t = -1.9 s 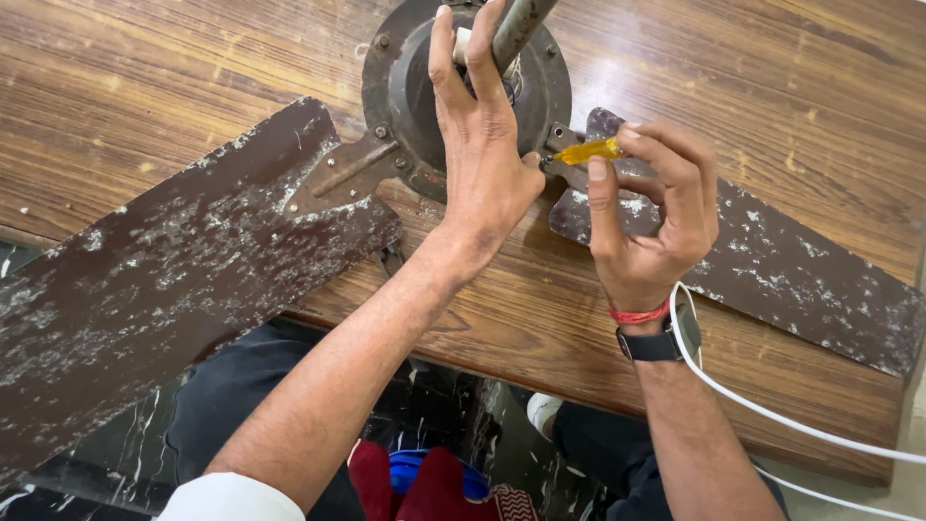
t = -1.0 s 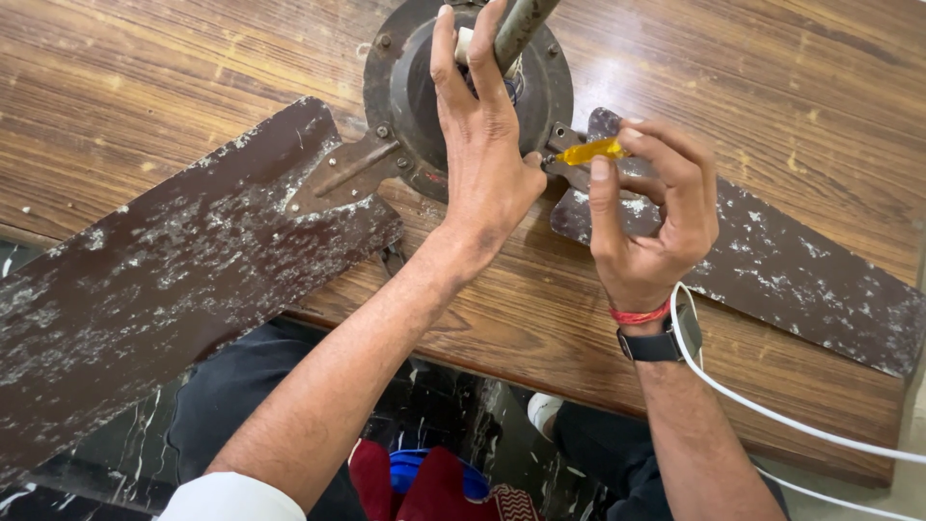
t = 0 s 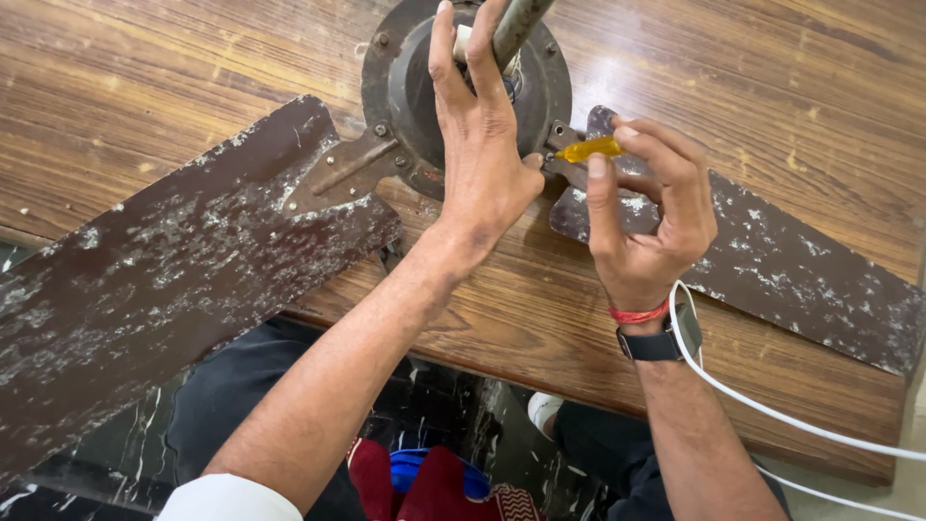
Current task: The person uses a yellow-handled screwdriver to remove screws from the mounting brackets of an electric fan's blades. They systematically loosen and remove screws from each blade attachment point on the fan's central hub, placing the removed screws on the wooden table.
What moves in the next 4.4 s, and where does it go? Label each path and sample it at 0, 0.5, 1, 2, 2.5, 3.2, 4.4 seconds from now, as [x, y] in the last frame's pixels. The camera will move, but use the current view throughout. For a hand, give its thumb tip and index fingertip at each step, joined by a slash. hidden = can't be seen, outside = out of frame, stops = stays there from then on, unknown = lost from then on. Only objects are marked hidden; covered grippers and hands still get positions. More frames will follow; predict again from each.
yellow-handled screwdriver: [589, 149] [587, 148] [588, 148] [588, 150] [588, 150] [610, 166] [558, 226]
small metal screw: [550, 158] [548, 157] [551, 157] [549, 157] [549, 159] [492, 243] [492, 243]
left hand: [536, 143]/[491, 11] [529, 143]/[494, 9] [530, 144]/[495, 12] [529, 147]/[494, 12] [529, 149]/[493, 12] [509, 143]/[490, 11] [516, 142]/[493, 16]
right hand: [598, 158]/[621, 139] [600, 154]/[621, 129] [594, 154]/[619, 133] [592, 156]/[622, 131] [594, 154]/[620, 134] [634, 158]/[633, 136] [525, 243]/[516, 225]

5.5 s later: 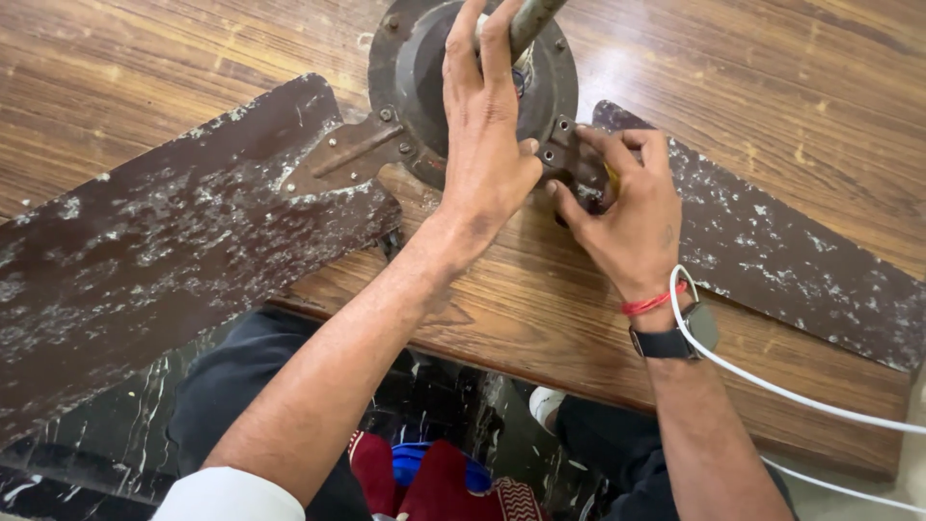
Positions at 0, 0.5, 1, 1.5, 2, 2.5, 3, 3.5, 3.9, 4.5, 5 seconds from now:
yellow-handled screwdriver: [609, 185] [647, 172] [651, 174] [655, 176] [603, 185] [603, 214] [603, 243] [570, 262] [530, 246] [508, 266] [466, 297]
brown ceiling fan with downrod: [472, 84] [479, 84] [473, 82] [486, 82] [484, 81] [490, 80] [494, 82] [488, 92] [490, 97] [481, 101] [478, 105]
speckled brown fan blade: [761, 247] [788, 241] [799, 242] [801, 240] [815, 294] stops
small metal screw: [498, 234] [498, 234] [498, 234] [498, 234] [498, 234] [498, 234] [498, 234] [498, 234] [498, 234] [463, 253] [437, 284]
left hand: [520, 133]/[516, 9] [515, 136]/[525, 1] [508, 116]/outside [507, 130]/outside [548, 8]/[519, 50] outside/[546, 68] outside/[517, 85] [579, 11]/[520, 93] [590, 21]/[532, 92] [585, 23]/[535, 91] [578, 27]/[525, 92]
right hand: [560, 192]/[582, 136] [599, 153]/[621, 138] [633, 152]/[643, 131] [612, 163]/[623, 136] [577, 169]/[588, 141] [581, 173]/[556, 187] [630, 179]/[600, 183] [609, 202]/[580, 219] [493, 242]/[512, 236] [473, 265]/[472, 249] [443, 294]/[445, 277]

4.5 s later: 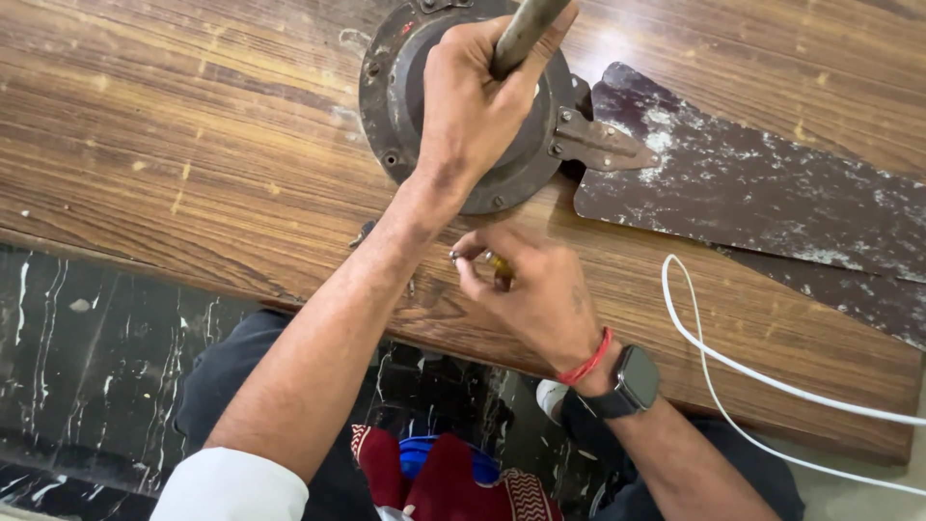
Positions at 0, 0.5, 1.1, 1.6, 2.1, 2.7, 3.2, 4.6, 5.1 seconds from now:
yellow-handled screwdriver: [499, 266] [459, 299] [476, 282] [471, 285] [468, 292] [450, 299] [476, 282] [609, 112] [607, 107]
small metal screw: [454, 255] [431, 286] [431, 284] [433, 283] [433, 286] [415, 291] stops
left hand: [562, 23]/[518, 92] [556, 27]/[509, 93] [554, 30]/[508, 93] [554, 34]/[505, 97] [554, 38]/[505, 98] [552, 42]/[508, 97] [549, 38]/[501, 98] [554, 30]/[507, 103] [553, 32]/[509, 103]
right hand: [464, 266]/[463, 251] [437, 296]/[438, 280] [443, 290]/[440, 274] [447, 289]/[443, 273] [440, 298]/[436, 280] [423, 304]/[419, 284] [434, 286]/[438, 270] [610, 104]/[630, 69] [606, 106]/[623, 65]

